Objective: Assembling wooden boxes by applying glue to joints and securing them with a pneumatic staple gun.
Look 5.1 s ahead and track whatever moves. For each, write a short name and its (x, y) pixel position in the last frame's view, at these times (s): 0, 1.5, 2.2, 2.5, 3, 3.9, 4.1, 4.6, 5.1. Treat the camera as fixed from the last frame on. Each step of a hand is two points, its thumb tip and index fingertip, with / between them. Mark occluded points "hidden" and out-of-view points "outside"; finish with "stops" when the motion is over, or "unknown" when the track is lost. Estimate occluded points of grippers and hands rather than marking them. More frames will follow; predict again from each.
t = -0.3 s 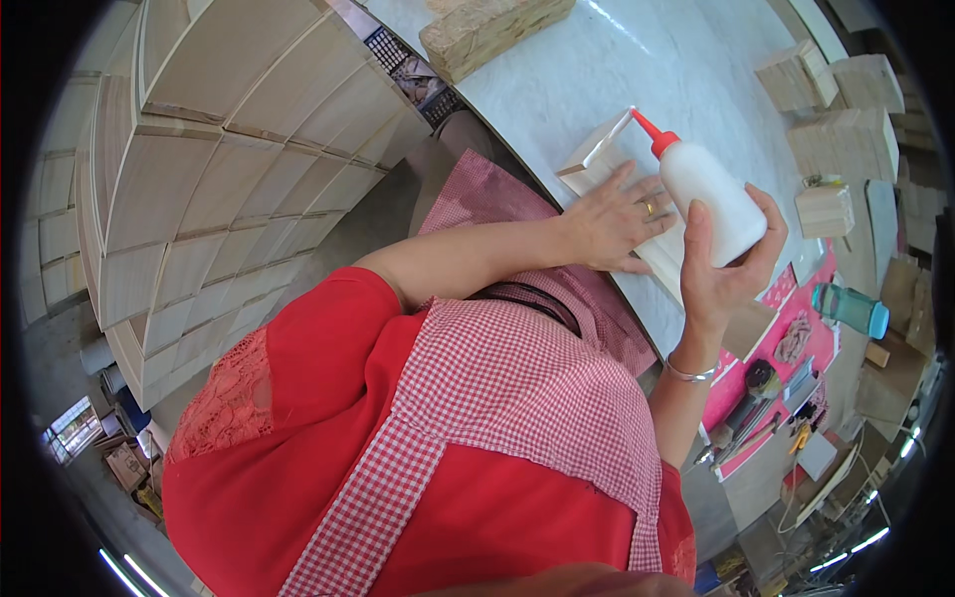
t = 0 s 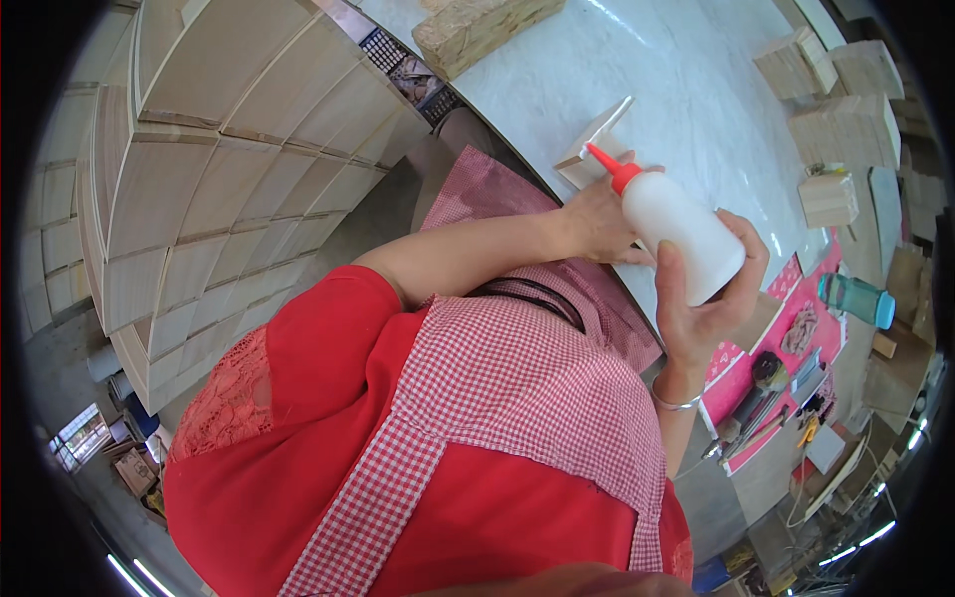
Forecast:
white glue bottle with red nozzle: (677, 230) (784, 363) (782, 308) (781, 303) (793, 313) stops
long thin pale wooden board: hidden hidden outside outside outside (804, 260) (765, 250) (749, 237) (729, 221)
right hand: (667, 245)/(726, 217) (782, 363)/(808, 365) (780, 305)/(783, 325) (781, 315)/(787, 328) (801, 344)/(814, 350) (789, 333)/(799, 327) (761, 325)/(775, 324) (701, 313)/(758, 292) (668, 283)/(723, 242)

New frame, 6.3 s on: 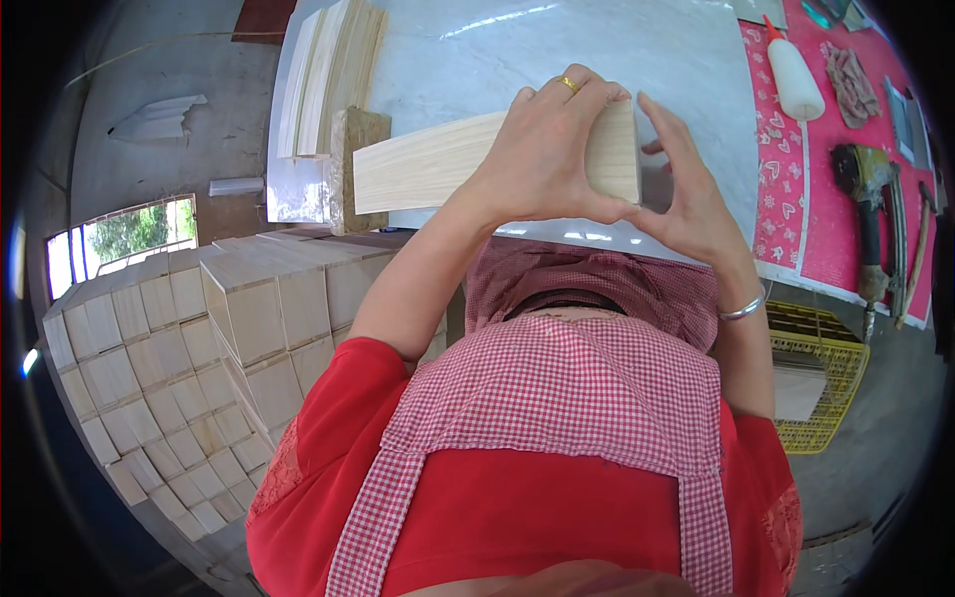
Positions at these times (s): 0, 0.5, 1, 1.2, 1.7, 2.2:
right hand: (626, 208)/(636, 110) (616, 269)/(635, 186) (632, 208)/(637, 183) (634, 209)/(641, 179) (608, 223)/(646, 128) (625, 273)/(658, 187)

